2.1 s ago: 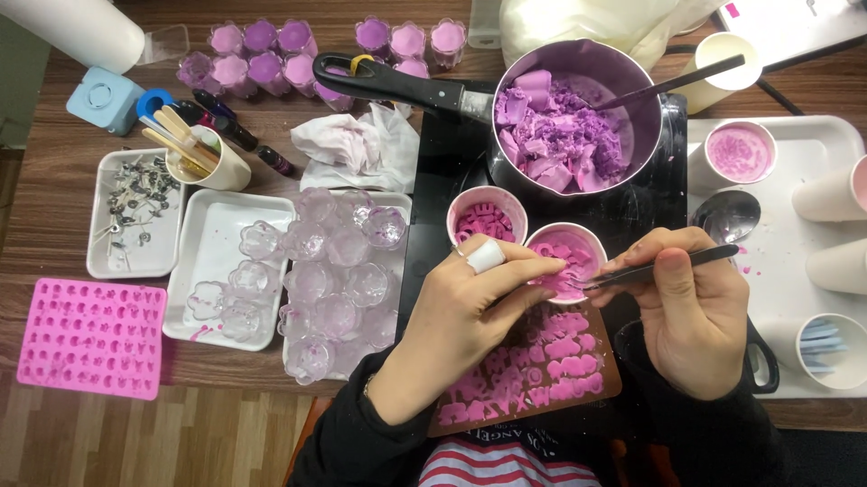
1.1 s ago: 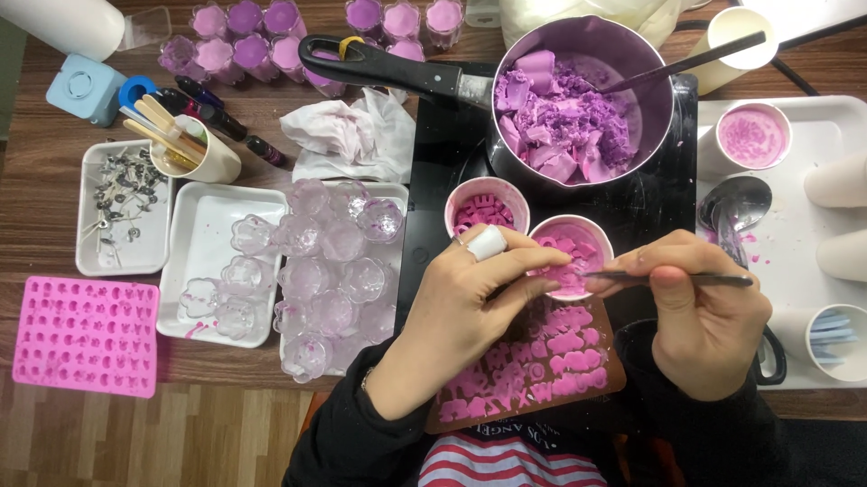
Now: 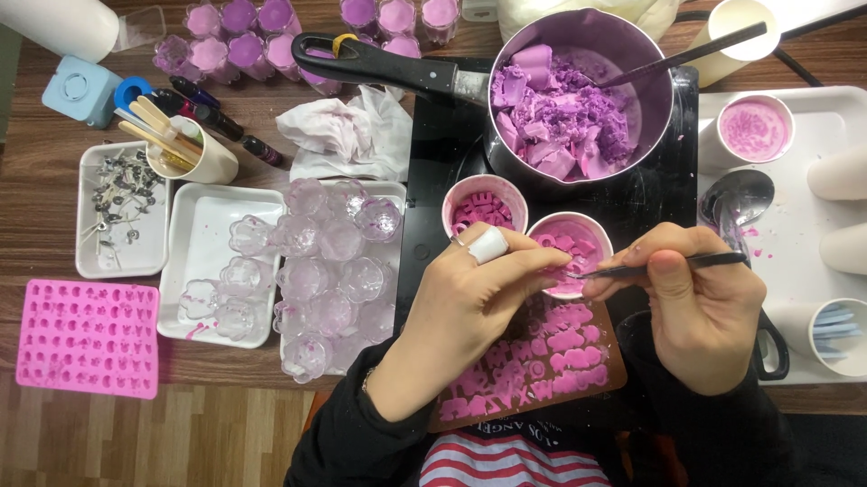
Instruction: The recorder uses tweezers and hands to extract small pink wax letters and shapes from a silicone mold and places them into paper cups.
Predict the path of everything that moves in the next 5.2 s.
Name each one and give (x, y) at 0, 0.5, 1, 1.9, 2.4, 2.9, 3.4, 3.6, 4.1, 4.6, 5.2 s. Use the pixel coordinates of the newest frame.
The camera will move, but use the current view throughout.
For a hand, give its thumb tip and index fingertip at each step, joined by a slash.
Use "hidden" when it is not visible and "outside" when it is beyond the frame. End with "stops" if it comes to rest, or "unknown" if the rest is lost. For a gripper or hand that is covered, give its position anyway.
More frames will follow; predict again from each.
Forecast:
black metal tweezers: (662, 266) (664, 261) (660, 261) (667, 257) (671, 259) (663, 242) (661, 246) stops
left hand: (548, 282)/(562, 253) (547, 282)/(562, 251) (555, 286)/(560, 255) (553, 283)/(563, 251) (553, 279)/(552, 251) (556, 269)/(546, 243) (564, 280)/(548, 247) (559, 276)/(566, 224) (557, 285)/(559, 250) (565, 296)/(578, 244) (560, 276)/(557, 250)
right hand: (663, 256)/(630, 257) (674, 251)/(641, 257) (662, 251)/(630, 258) (686, 241)/(648, 253) (680, 248)/(644, 254) (690, 224)/(647, 239) (684, 227)/(645, 236) (684, 227)/(645, 237) (677, 226)/(640, 235) (672, 228)/(637, 229) (679, 227)/(642, 239)

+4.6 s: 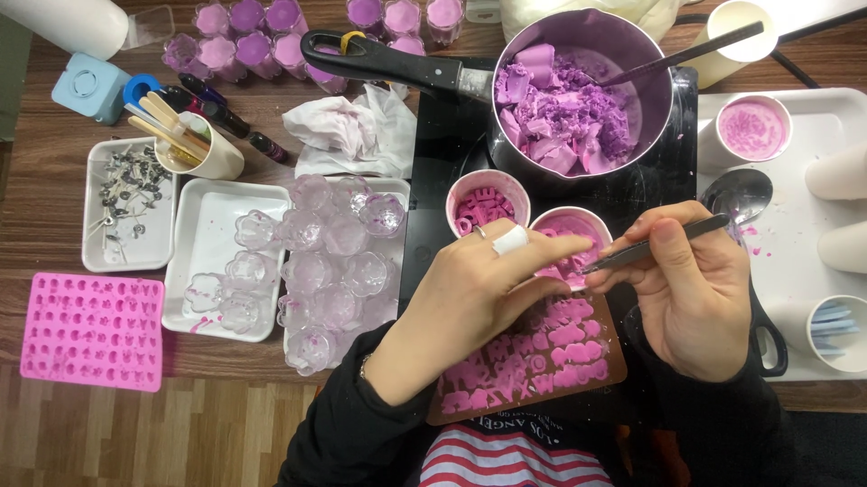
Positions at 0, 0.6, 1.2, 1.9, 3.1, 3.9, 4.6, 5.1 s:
black metal tweezers: (656, 243) (659, 244) (665, 261) (666, 247) (664, 250) (670, 251) (653, 260) (668, 257)
small pink wax letter: (573, 276) (571, 264) (569, 263) (570, 260) (564, 256) (549, 240) hidden hidden
left hand: (568, 292)/(582, 241) (563, 273)/(561, 247) (565, 276)/(560, 247) (560, 271)/(564, 242) (558, 268)/(557, 240) (545, 255)/(548, 211) (555, 266)/(564, 219) (549, 262)/(559, 218)
right hand: (674, 226)/(640, 228) (681, 225)/(645, 238) (666, 249)/(641, 249) (684, 230)/(651, 242) (666, 234)/(640, 242) (681, 236)/(651, 243) (640, 239)/(633, 242) (662, 237)/(646, 236)

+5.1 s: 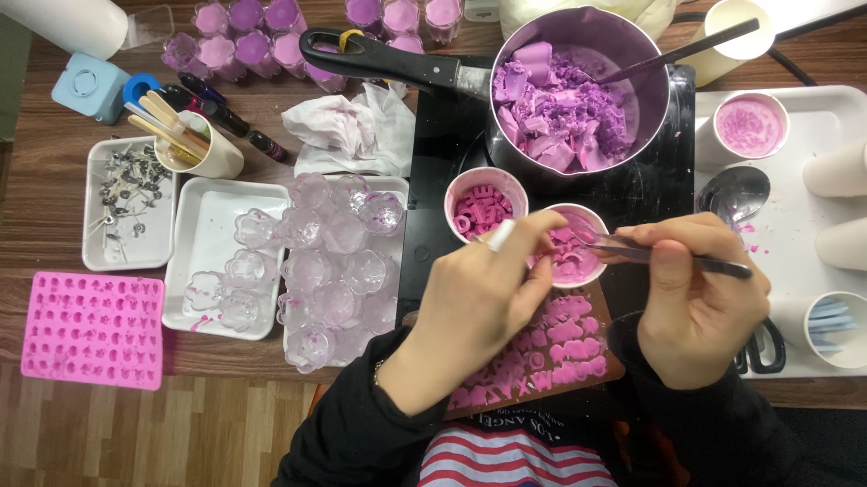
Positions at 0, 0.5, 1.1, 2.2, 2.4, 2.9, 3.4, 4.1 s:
black metal tweezers: (668, 256) (665, 258) (647, 272) (552, 354) (555, 355) (541, 359) hidden hidden
left hand: (548, 261)/(558, 216) (490, 230)/(469, 200) (480, 279)/(465, 257) (480, 342)/(478, 305) (478, 342)/(480, 294) (479, 335)/(465, 287) (483, 337)/(463, 289) (481, 327)/(462, 292)
right hand: (661, 235)/(645, 235) (658, 244)/(641, 247) (633, 259)/(620, 260) (532, 358)/(530, 345) (539, 364)/(536, 352) (504, 367)/(496, 338) (503, 369)/(478, 339) (505, 363)/(499, 347)

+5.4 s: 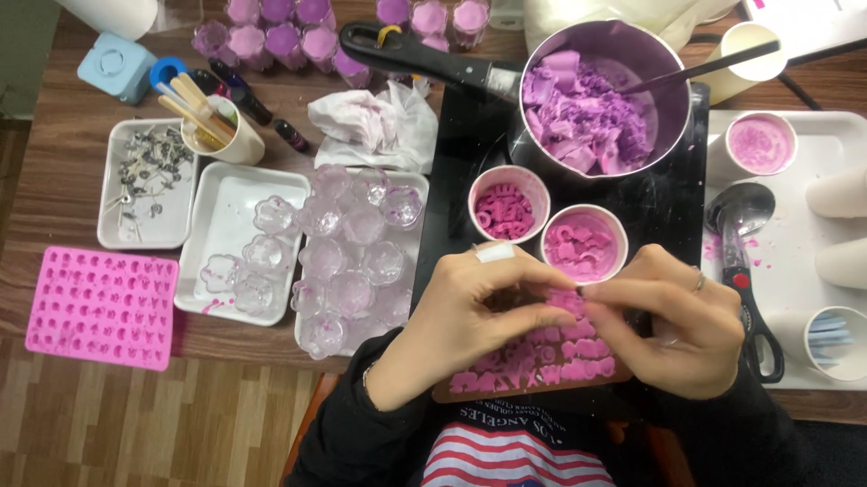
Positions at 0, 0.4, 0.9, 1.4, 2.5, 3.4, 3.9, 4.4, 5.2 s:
black metal tweezers: hidden (698, 266) (698, 239) (675, 233) (686, 257) (686, 238) (686, 242) (688, 244) (676, 226)
small pink wax letter: (576, 295) (586, 257) (592, 250) (591, 249) (594, 251) (593, 247) (594, 251) (592, 242) (595, 238)
left hand: (566, 319)/(569, 281) (574, 273)/(582, 239) (578, 266)/(590, 229) (577, 260)/(589, 227) (576, 258)/(591, 234) (577, 256)/(591, 229) (578, 261)/(591, 235) (582, 258)/(588, 225) (591, 252)/(579, 229)
right hand: (586, 305)/(598, 284) (706, 258)/(644, 252) (733, 227)/(684, 227) (649, 243)/(663, 215) (644, 257)/(671, 233) (653, 243)/(671, 225) (648, 243)/(666, 231) (646, 245)/(667, 223) (663, 231)/(668, 212)

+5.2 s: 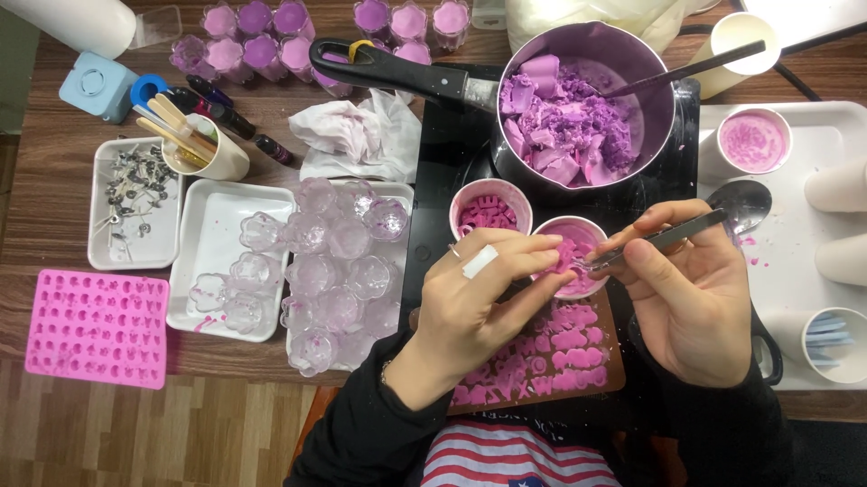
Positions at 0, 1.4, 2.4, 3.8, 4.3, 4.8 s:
black metal tweezers: (656, 241) (667, 252) (657, 252) (674, 258) (675, 255) (671, 264)
small pink wax letter: (568, 261) (561, 258) (576, 281) (572, 265) stops
left hand: (565, 276)/(550, 254) (550, 269)/(543, 230) (567, 296)/(563, 265) (561, 279)/(561, 247) stops
right hand: (642, 247)/(647, 226) (637, 255)/(653, 233) (633, 259)/(646, 228) (634, 256)/(654, 243) (635, 257)/(656, 240) (629, 260)/(648, 247)

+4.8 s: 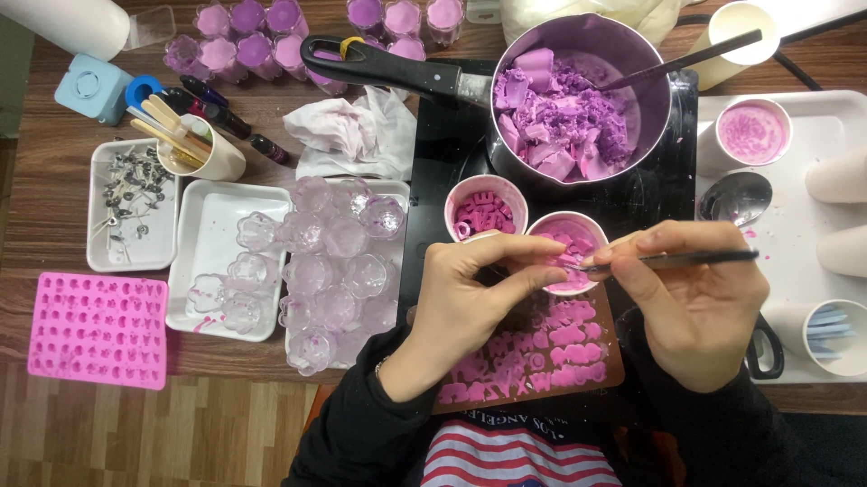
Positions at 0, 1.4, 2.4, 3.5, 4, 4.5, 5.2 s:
black metal tweezers: (668, 261) (671, 254) (668, 255) (664, 254) (658, 255) (625, 272) (652, 318)
left hand: (553, 275)/(556, 245) (555, 274)/(558, 244) (564, 274)/(556, 232) (551, 266)/(547, 239) (485, 239)/(484, 208) (466, 309)/(456, 289) (518, 365)/(506, 314)
right hand: (625, 257)/(644, 244) (635, 254)/(653, 239) (629, 256)/(650, 236) (625, 251)/(645, 231) (620, 252)/(640, 241) (580, 274)/(590, 251) (607, 303)/(621, 297)

